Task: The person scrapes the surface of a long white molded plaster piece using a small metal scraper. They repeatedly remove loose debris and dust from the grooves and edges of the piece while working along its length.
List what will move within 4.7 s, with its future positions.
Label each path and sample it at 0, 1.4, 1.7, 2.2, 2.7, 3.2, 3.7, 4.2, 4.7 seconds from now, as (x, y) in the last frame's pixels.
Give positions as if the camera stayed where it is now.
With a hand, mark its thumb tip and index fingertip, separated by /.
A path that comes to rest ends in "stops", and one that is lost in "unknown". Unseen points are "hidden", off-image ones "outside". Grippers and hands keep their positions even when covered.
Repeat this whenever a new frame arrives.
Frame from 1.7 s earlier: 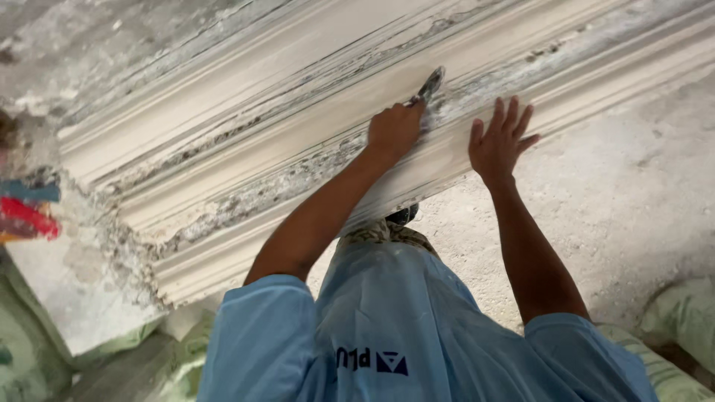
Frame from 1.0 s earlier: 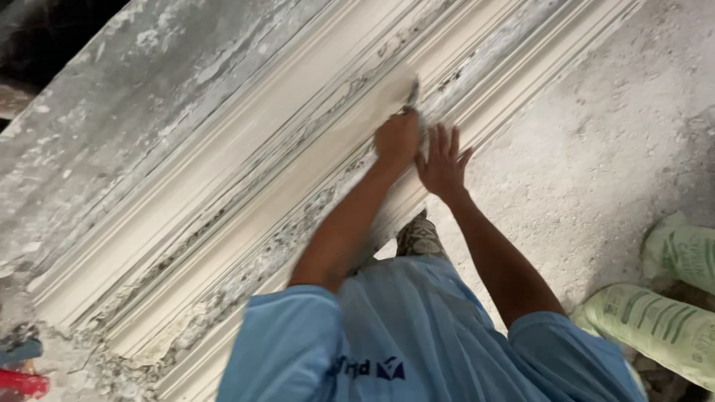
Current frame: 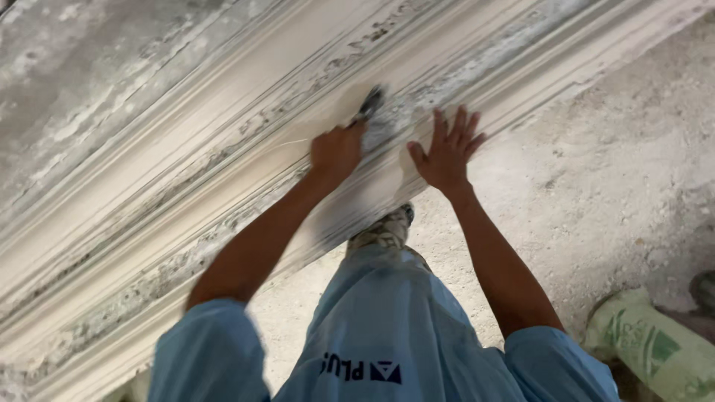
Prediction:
small metal scraper with purple handle: (365, 109) outside outside outside outside outside outside outside outside
left hand: (359, 132)/(364, 124) (534, 21)/(539, 12) (561, 6)/outside outside outside outside outside outside outside
right hand: (403, 135)/(437, 95) (591, 31)/outside outside outside outside outside outside outside outside

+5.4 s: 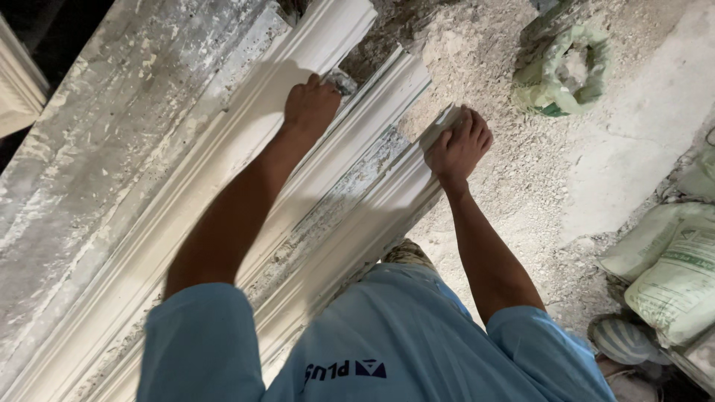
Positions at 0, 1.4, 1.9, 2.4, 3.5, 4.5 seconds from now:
small metal scraper with purple handle: (335, 80) (313, 237) outside outside outside outside
left hand: (328, 101)/(332, 102) (314, 259)/(294, 233) outside outside outside outside
right hand: (447, 122)/(466, 93) (433, 114)/(453, 87) (240, 357)/(253, 350) outside outside outside

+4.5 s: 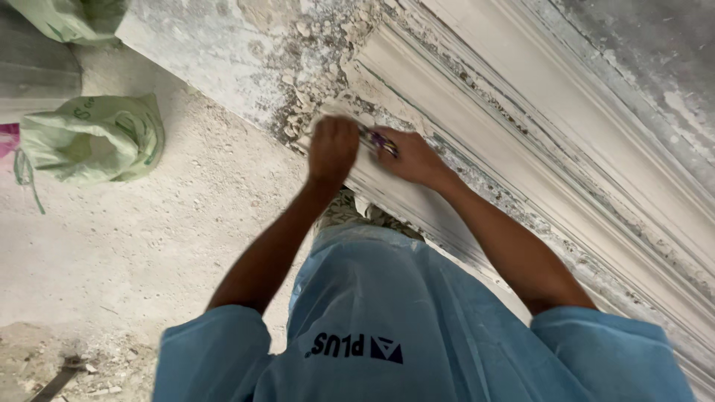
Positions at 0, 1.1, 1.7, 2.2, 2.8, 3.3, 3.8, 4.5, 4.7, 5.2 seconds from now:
small metal scraper with purple handle: (372, 136) (383, 152) (371, 145) (382, 153) (420, 182) (465, 216) (512, 245) (589, 297) (590, 293) (638, 336)
left hand: (353, 136)/(351, 130) (361, 160)/(367, 143) (343, 127)/(364, 131) (367, 132)/(388, 142) (396, 164)/(415, 167) (447, 199)/(462, 202) (501, 233)/(513, 234) (576, 281)/(585, 281) (582, 283)/(588, 282) (625, 322)/(638, 325)
right hand: (382, 159)/(377, 141) (434, 236)/(462, 225) (455, 245)/(499, 268) (459, 251)/(503, 275) (464, 251)/(507, 275) (461, 249)/(505, 273) (488, 290)/(517, 300) (541, 307)/(564, 315) (559, 327)/(570, 323) (607, 357)/(626, 364)

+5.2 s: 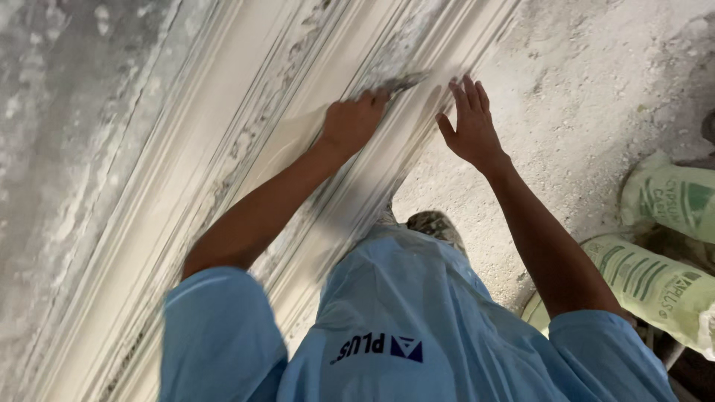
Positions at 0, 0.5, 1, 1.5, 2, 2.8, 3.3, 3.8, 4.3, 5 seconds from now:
small metal scraper with purple handle: (395, 86) (434, 22) outside outside outside outside outside outside outside (475, 140)
left hand: (373, 110)/(378, 90) (409, 48)/(414, 29) outside outside outside outside outside outside outside (479, 151)/(470, 128)
right hand: (435, 116)/(451, 82) (462, 67)/(473, 41) outside outside outside outside outside outside outside/(632, 21) (521, 142)/(512, 140)

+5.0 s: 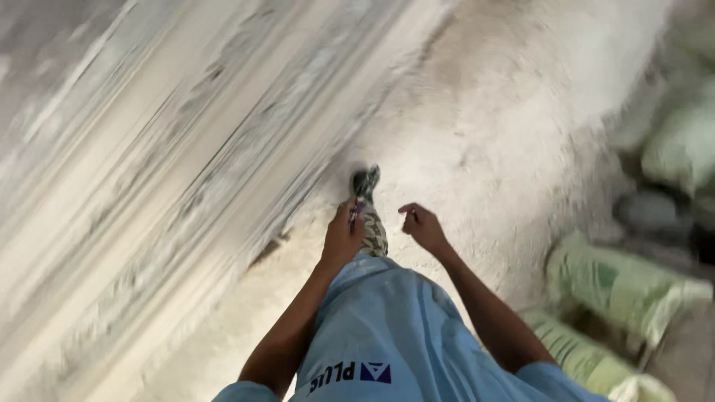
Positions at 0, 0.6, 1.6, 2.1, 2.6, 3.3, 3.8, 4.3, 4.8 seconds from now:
small metal scraper with purple handle: (356, 204) (162, 397) outside outside outside outside outside outside outside
left hand: (359, 214)/(353, 194) (189, 401)/outside outside outside outside outside outside outside outside
right hand: (403, 209)/(397, 207) (190, 337)/(206, 330) outside outside outside outside (159, 379)/(144, 363) (161, 373)/(148, 347) (171, 375)/(156, 350)

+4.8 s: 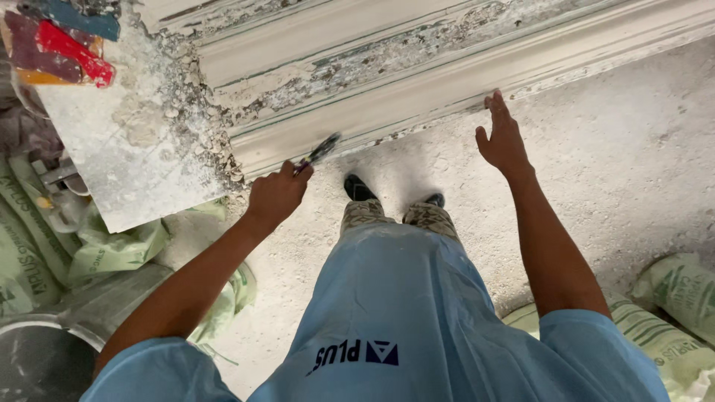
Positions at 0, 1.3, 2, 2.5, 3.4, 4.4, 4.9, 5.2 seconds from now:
small metal scraper with purple handle: (314, 156) (588, 56) outside outside outside outside outside outside
left hand: (310, 177)/(317, 164) (580, 74)/(579, 66) outside outside outside outside outside outside
right hand: (474, 126)/(484, 92) (657, 111)/(660, 97) outside outside outside outside outside outside

